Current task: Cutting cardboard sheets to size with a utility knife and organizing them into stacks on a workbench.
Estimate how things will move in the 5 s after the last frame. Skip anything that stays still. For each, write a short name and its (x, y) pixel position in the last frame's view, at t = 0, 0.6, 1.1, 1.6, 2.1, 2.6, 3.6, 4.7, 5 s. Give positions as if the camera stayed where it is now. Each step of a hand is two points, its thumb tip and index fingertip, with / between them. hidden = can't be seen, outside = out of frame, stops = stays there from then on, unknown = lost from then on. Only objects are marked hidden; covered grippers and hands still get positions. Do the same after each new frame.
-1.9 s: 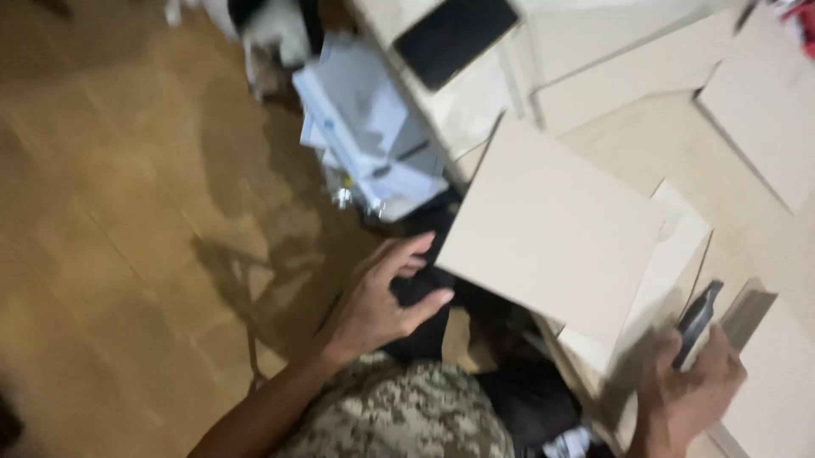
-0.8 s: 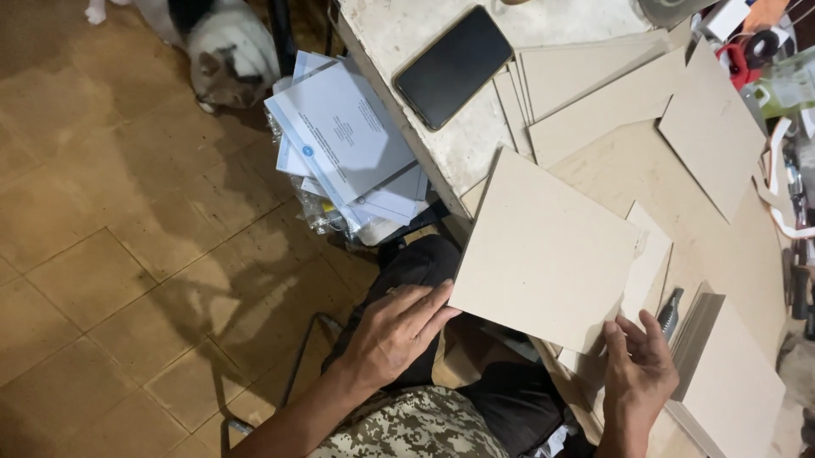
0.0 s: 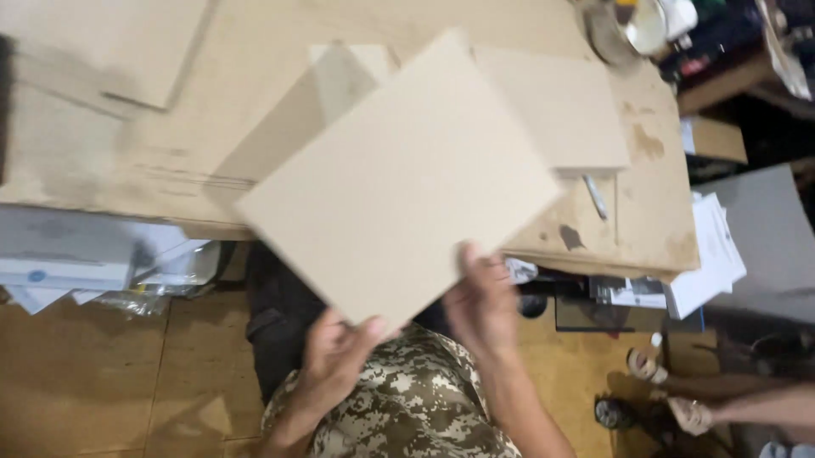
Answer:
bundle of cardboard sheets: (400, 184) (694, 154) (613, 180) (620, 162) (607, 153) (611, 157) (586, 172) (600, 159) (601, 160)
left hand: (380, 329)/(386, 300) (377, 182)/(381, 172) (565, 175)/(545, 137) (582, 146)/(537, 151) (578, 142)/(535, 152) (629, 102)/(605, 75) (576, 149)/(551, 123) (580, 131)/(555, 113) (574, 139)/(552, 120)
right hand: (461, 258)/(481, 278) (745, 215)/(772, 174) (625, 220)/(615, 201) (634, 193)/(635, 161) (613, 186)/(602, 178) (596, 193)/(620, 175) (617, 215)/(602, 212) (706, 153)/(723, 133) (709, 153)/(737, 120)

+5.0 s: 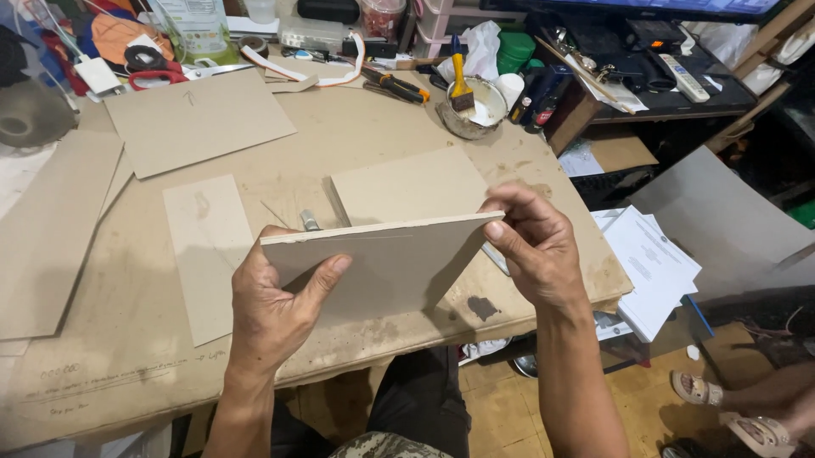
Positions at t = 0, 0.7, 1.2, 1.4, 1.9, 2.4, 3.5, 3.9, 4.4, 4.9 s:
bundle of cardboard sheets: (379, 267) (393, 262) (389, 263) (390, 261) (386, 269) (389, 268) (395, 260) stops
left hand: (345, 261)/(319, 253) (344, 259)/(320, 249) (327, 243)/(316, 227) (306, 243)/(319, 232) (237, 261)/(320, 227) (263, 234)/(327, 224) (347, 266)/(320, 253) (349, 275)/(318, 246) (351, 264)/(323, 236) (346, 264)/(324, 239)
right hand: (485, 223)/(492, 191) (490, 224)/(501, 217) (485, 224)/(487, 205) (488, 222)/(491, 207) (493, 228)/(496, 206) (482, 232)/(491, 189) (487, 249)/(490, 232) (473, 260)/(489, 254) unknown

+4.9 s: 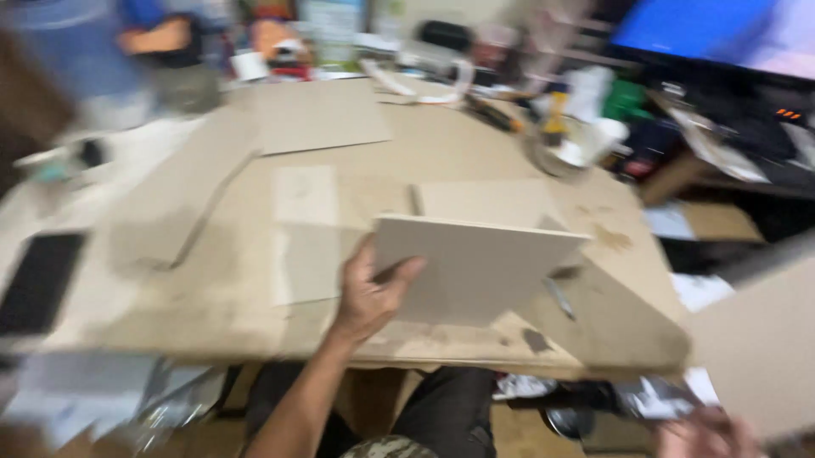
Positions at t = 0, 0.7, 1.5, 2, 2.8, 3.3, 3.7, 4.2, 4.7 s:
bundle of cardboard sheets: (469, 270) (420, 264) (454, 278) (470, 271) (483, 263) (483, 260) (484, 254) (484, 264) (458, 280)
single cardboard sheet: hidden (471, 280) (454, 281) (470, 274) (483, 265) (484, 263) (485, 256) (484, 266) (458, 283)
left hand: (422, 266)/(407, 239) (405, 282)/(403, 237) (409, 272)/(396, 248) (408, 268)/(401, 243) (391, 235)/(396, 224) (395, 238)/(400, 228) (415, 248)/(403, 216) (428, 258)/(413, 245) (412, 266)/(406, 240)

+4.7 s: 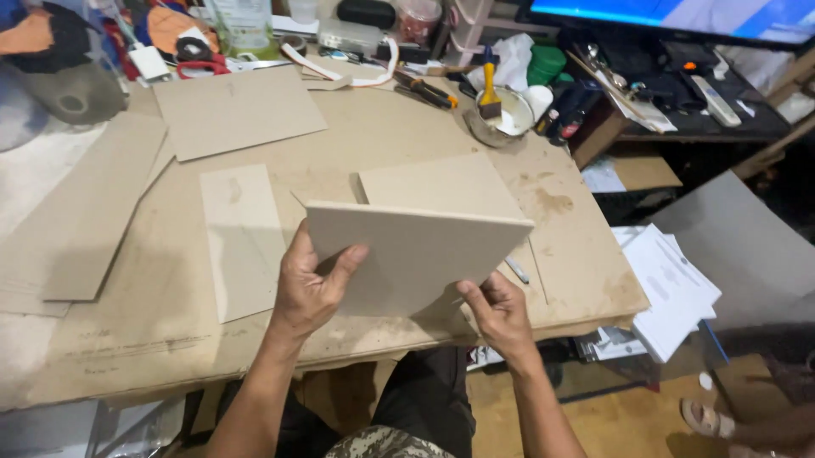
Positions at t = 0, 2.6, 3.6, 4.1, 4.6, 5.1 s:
bundle of cardboard sheets: (410, 261) outside outside outside outside outside
thin cardboard offcut strip: (298, 200) hidden (297, 204) (466, 229) (520, 206) (520, 206)
left hand: (360, 254)/(349, 229) outside (13, 449)/(27, 433) outside/(62, 436) (44, 453)/(89, 410) outside/(75, 404)
right hand: (462, 283)/(456, 278) (569, 275)/(567, 267) (337, 222)/(333, 232) (474, 245)/(465, 235) (388, 271)/(394, 241) (377, 250)/(382, 254)

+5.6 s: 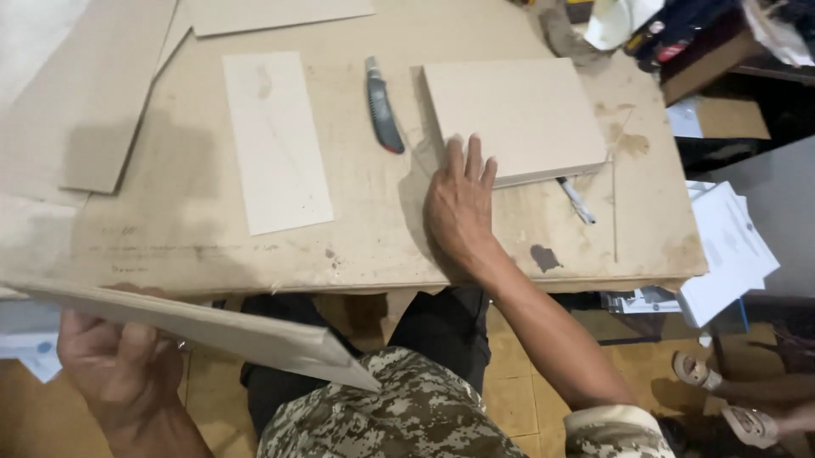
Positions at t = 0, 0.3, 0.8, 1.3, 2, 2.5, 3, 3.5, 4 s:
bundle of cardboard sheets: (210, 328) (253, 319) (273, 315) (280, 285) (383, 192) (404, 182) (398, 184) (394, 200) (416, 199)
thin cardboard offcut strip: (420, 162) (412, 151) (494, 149) (576, 148) stops
left hand: (143, 318)/(118, 274) (184, 310)/(157, 259) (206, 301)/(174, 269) (212, 299)/(191, 276) (293, 243)/(242, 192) (300, 217)/(273, 218) (288, 227)/(247, 145) (323, 246)/(299, 211) (318, 264)/(300, 240)
right hand: (451, 185)/(444, 181) (448, 188)/(446, 198) (549, 201)/(549, 186) (494, 260)/(499, 208) (434, 238)/(448, 172) (442, 214)/(446, 207) (425, 228)/(442, 198) (446, 256)/(450, 233) (449, 247)/(483, 242)

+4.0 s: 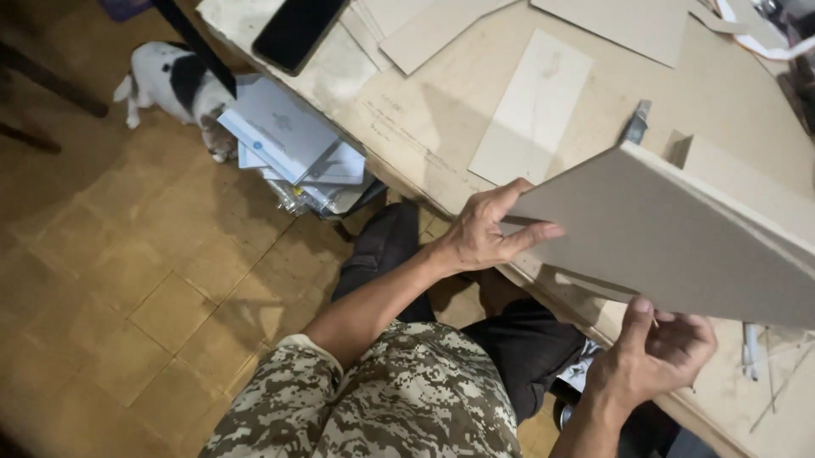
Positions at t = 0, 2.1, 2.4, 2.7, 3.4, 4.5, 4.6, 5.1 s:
bundle of cardboard sheets: (656, 242) (296, 136) (296, 136) (296, 136) hidden hidden hidden hidden
single cardboard sheet: (656, 244) hidden (745, 224) outside outside outside outside outside
left hand: (548, 233)/(541, 207) (266, 137)/(247, 133) (369, 252)/(361, 234) (473, 281)/(478, 273) (676, 262)/(759, 277) (698, 239)/(699, 247) (706, 250)/(709, 249) (736, 228)/(734, 190)

